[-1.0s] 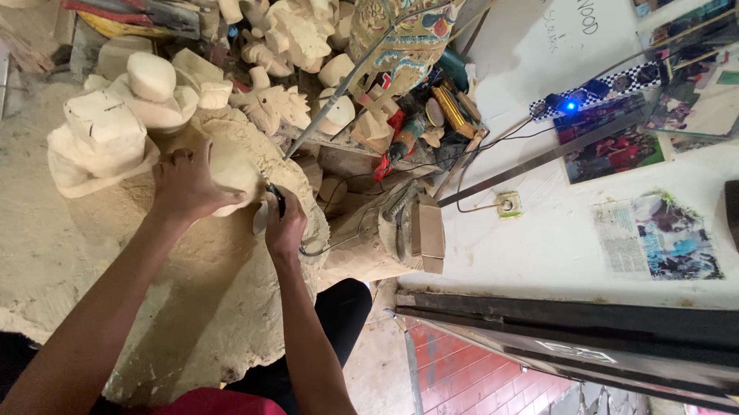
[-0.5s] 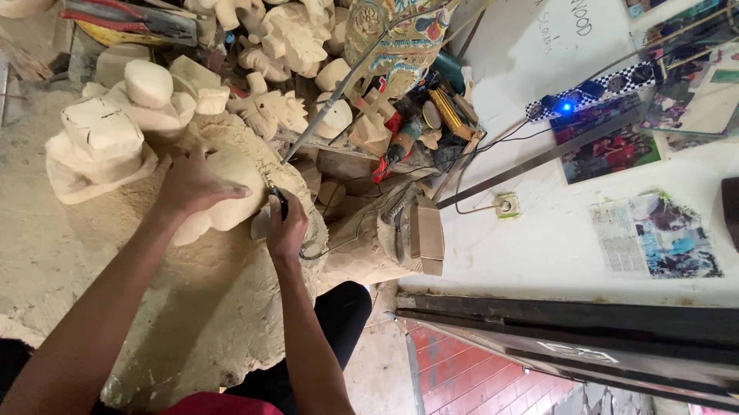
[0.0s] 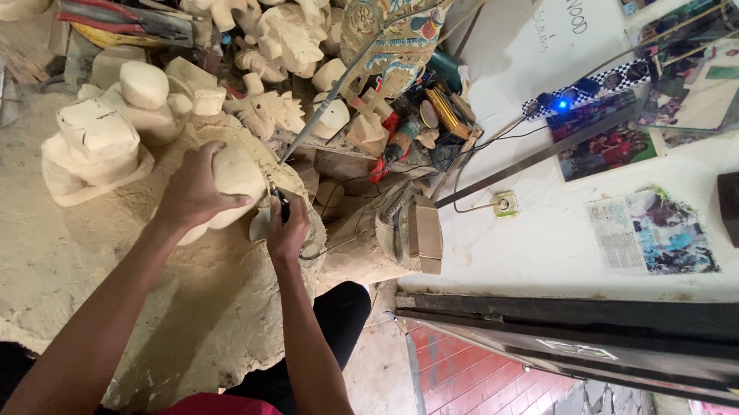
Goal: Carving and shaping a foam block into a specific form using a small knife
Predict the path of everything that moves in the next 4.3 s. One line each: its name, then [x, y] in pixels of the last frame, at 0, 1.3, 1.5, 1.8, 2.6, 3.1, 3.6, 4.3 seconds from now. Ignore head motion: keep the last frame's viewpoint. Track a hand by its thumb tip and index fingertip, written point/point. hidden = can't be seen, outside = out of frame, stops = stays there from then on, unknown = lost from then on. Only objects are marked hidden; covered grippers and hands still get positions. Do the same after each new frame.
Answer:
small black corded carving tool: [281, 201] [272, 196] [275, 194] [274, 194] [267, 195] [275, 195] [274, 195] [266, 195]
right hand: [274, 195]/[280, 192] [265, 194]/[272, 187] [270, 193]/[275, 186] [270, 194]/[273, 186] [264, 195]/[267, 186] [267, 190]/[273, 185] [269, 190]/[274, 183] [261, 194]/[265, 188]

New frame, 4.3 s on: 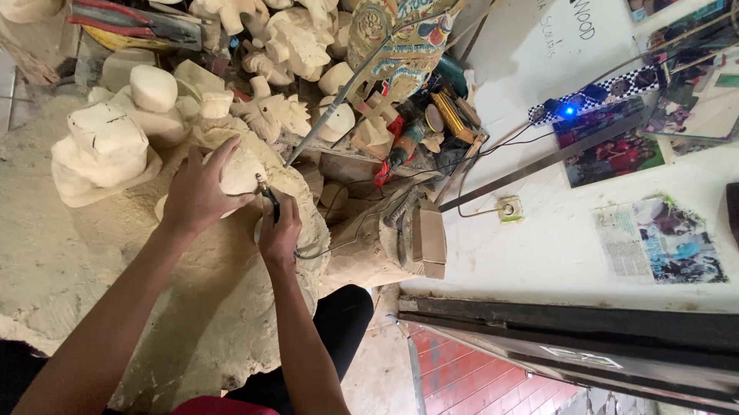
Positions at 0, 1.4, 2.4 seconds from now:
left hand: [250, 199]/[235, 136] [251, 208]/[246, 149] [249, 208]/[248, 150]

